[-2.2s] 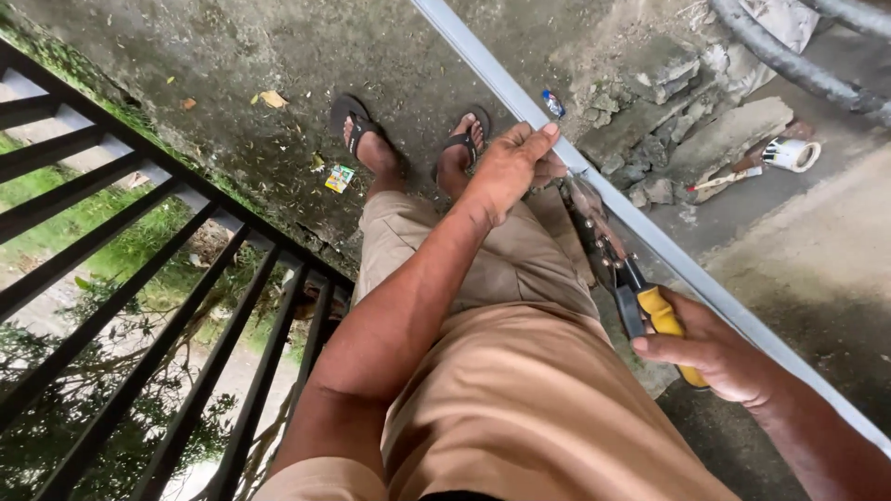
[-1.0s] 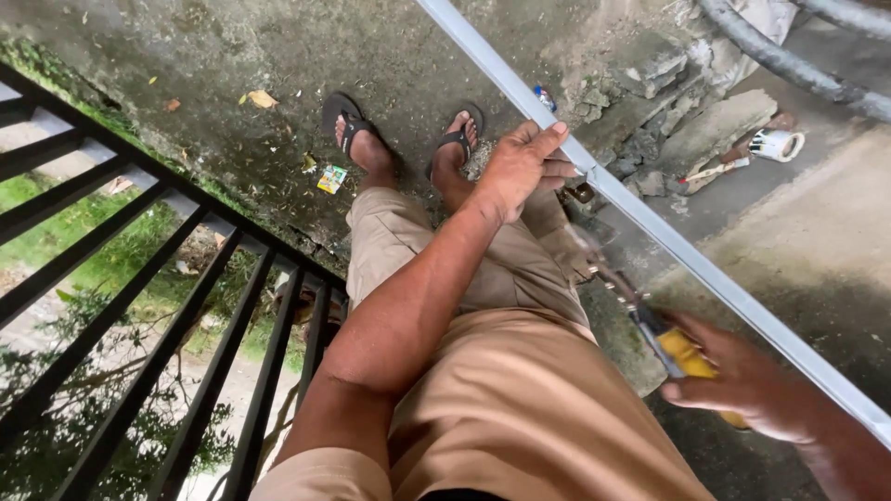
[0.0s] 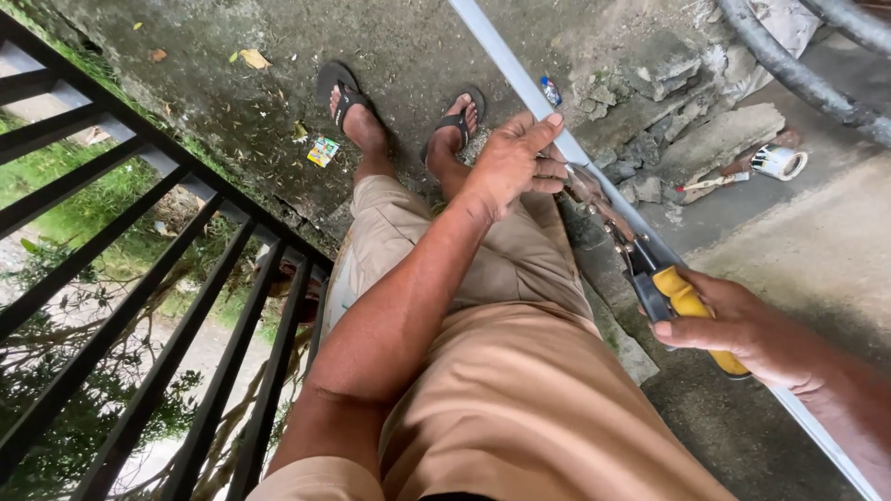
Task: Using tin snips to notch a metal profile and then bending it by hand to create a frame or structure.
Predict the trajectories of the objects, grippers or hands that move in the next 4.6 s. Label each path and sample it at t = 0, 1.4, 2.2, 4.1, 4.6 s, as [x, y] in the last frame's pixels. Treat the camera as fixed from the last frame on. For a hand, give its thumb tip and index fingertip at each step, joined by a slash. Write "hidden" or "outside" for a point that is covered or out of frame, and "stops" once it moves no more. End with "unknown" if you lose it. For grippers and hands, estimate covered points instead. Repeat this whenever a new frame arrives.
long grey metal profile: [578, 157] [575, 143] [559, 130] [678, 172] [772, 184]
tin snips with yellow and black handles: [647, 262] [658, 244] [633, 227] hidden [561, 297]
left hand: [558, 120]/[566, 130] [565, 117]/[574, 124] [542, 105]/[555, 99] [625, 108]/[682, 88] [723, 140]/[750, 90]
right hand: [660, 334]/[630, 291] [667, 320]/[664, 284] [669, 300]/[631, 263] unknown

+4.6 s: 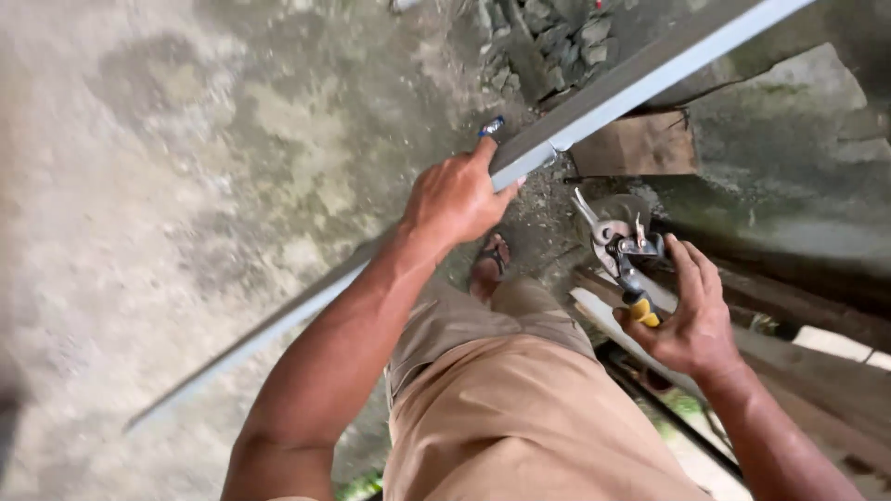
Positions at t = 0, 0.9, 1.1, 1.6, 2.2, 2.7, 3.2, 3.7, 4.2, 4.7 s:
long grey metal profile: [554, 134] [573, 177] [557, 184] [566, 186] [561, 196] [554, 209] [523, 182] [525, 174] [521, 174] [518, 169]
tin snips with yellow and black handles: [626, 259] [554, 309] [546, 311] [525, 320] [526, 330] [507, 334] [457, 279] [428, 272] [490, 306] [472, 317]
left hand: [517, 183]/[492, 152] [484, 269]/[510, 152] [480, 272]/[504, 147] [476, 278]/[515, 144] [495, 278]/[508, 150] [501, 294]/[495, 192] [465, 269]/[478, 228] [470, 262]/[468, 222] [495, 268]/[476, 219] [506, 244]/[483, 205]
right hand: [626, 319]/[672, 240] [501, 348]/[603, 313] [487, 342]/[588, 308] [455, 378]/[481, 321] [445, 397]/[495, 319] [451, 441]/[430, 327] [441, 351]/[445, 296] [386, 293]/[450, 249] [456, 378]/[467, 273] [447, 417]/[441, 289]

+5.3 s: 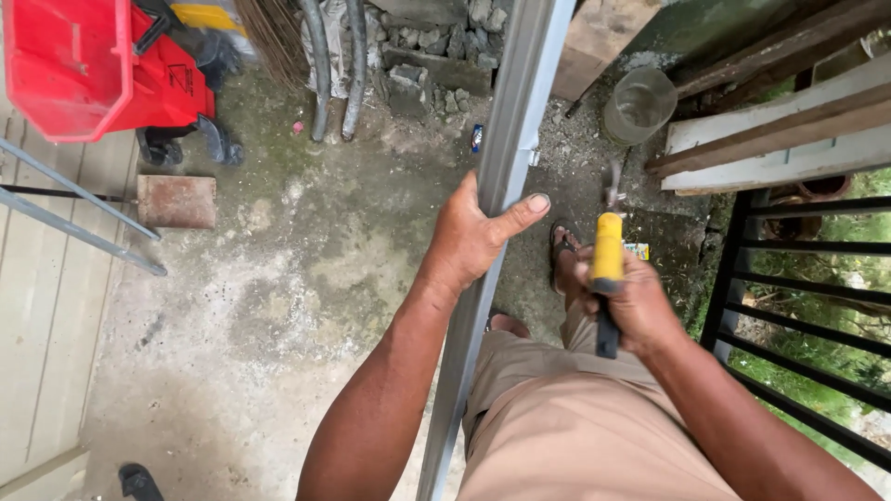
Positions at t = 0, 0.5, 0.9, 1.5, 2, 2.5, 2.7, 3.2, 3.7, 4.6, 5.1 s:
long grey metal profile: [508, 147] [514, 144] [512, 148] [508, 145] [523, 149] [527, 148] [526, 149] [528, 147] [524, 145] [523, 143] [530, 150]
tin snips with yellow and black handles: [608, 248] [574, 238] [538, 271] [536, 270] [564, 274] [552, 285] [549, 279] [536, 267] [543, 260] [546, 263] [552, 271]
left hand: [549, 196]/[509, 192] [559, 200]/[523, 180] [545, 208]/[524, 195] [533, 198]/[512, 190] [551, 183]/[517, 186] [544, 190]/[510, 184] [539, 188]/[505, 184] [551, 190]/[496, 172] [538, 193]/[504, 183] [540, 190]/[506, 185] [551, 192]/[519, 188]
right hand: [573, 265]/[585, 251] [576, 283]/[578, 243] [529, 309]/[534, 263] [529, 353]/[505, 249] [571, 383]/[542, 275] [525, 367]/[539, 265] [524, 346]/[559, 244] [506, 317]/[552, 229] [517, 308]/[556, 222] [531, 301]/[560, 231] [527, 321]/[554, 240]

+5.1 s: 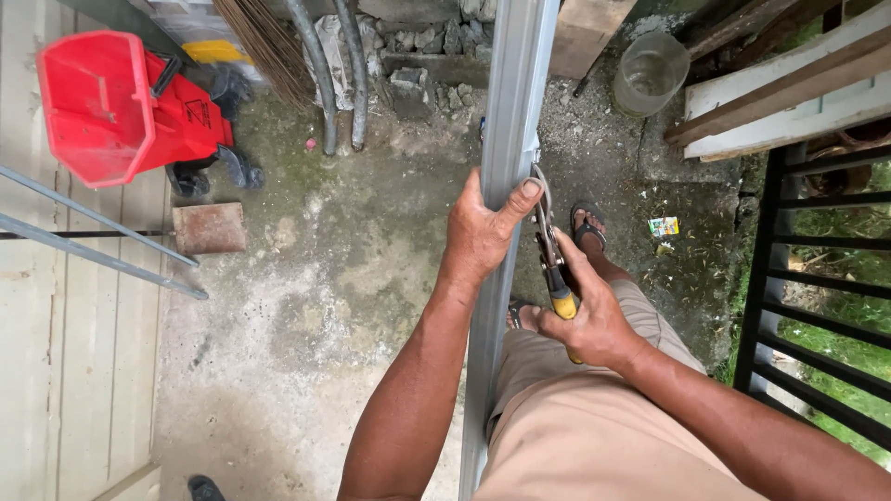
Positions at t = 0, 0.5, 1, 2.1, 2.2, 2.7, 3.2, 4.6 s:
long grey metal profile: [511, 143] [508, 145] [504, 143] [498, 165] [499, 164] [504, 162] stops
tin snips with yellow and black handles: [553, 262] [557, 264] [563, 258] [557, 282] [560, 281] [547, 277] [551, 264] [560, 265]
left hand: [534, 183]/[507, 182] [529, 182]/[502, 186] [532, 183]/[502, 190] [530, 193]/[512, 200] [533, 192]/[513, 199] [539, 195]/[516, 200] [539, 196]/[509, 200] [544, 196]/[519, 197]
right hand: [532, 315]/[551, 230] [538, 314]/[557, 230] [552, 313]/[563, 234] [546, 351]/[542, 261] [546, 337]/[551, 249] [532, 327]/[552, 242] [538, 311]/[559, 233] [551, 313]/[555, 253]

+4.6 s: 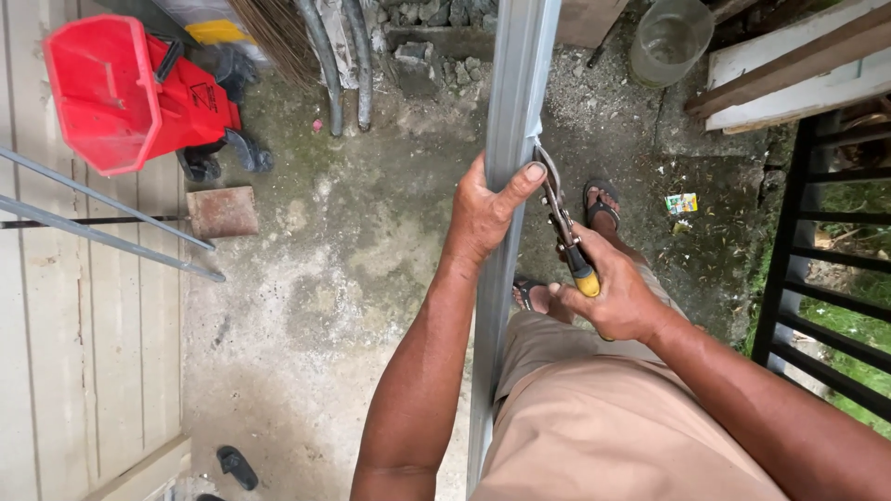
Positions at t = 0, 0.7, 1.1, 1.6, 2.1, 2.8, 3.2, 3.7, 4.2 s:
tin snips with yellow and black handles: [569, 241] [559, 247] [557, 240] [564, 233] [578, 238] [571, 256] [558, 253] stops
left hand: [550, 167]/[524, 169] [549, 168]/[527, 170] [550, 167]/[526, 168] [548, 165]/[521, 170] [550, 164]/[524, 170] [528, 174]/[518, 173] stops
right hand: [560, 290]/[565, 228] [540, 292]/[543, 224] [543, 285]/[558, 210] [554, 277]/[562, 210] [576, 286]/[565, 231] [560, 311]/[547, 249] [543, 316]/[537, 243] [550, 318]/[542, 244] [556, 308]/[550, 231]

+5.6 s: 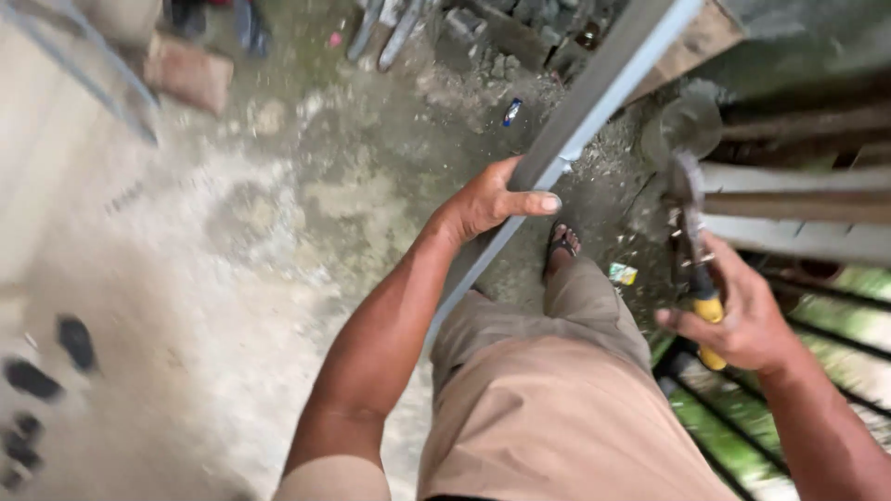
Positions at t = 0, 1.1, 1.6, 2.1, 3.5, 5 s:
long grey metal profile: [557, 149] [567, 171] [559, 164] [563, 163] [535, 147] [534, 145]
tin snips with yellow and black handles: [695, 264] [711, 0] [699, 15] [710, 32] [678, 26] [619, 92]
left hand: [549, 202]/[555, 180] [562, 213]/[531, 174] [587, 172]/[576, 164] [588, 169]/[577, 165] [485, 220]/[482, 227] [477, 225]/[485, 232]
right hand: [661, 315]/[683, 244] [770, 46]/[642, 21] [794, 49]/[633, 50] [803, 55]/[645, 67] [785, 54]/[659, 59] [675, 100]/[586, 83]

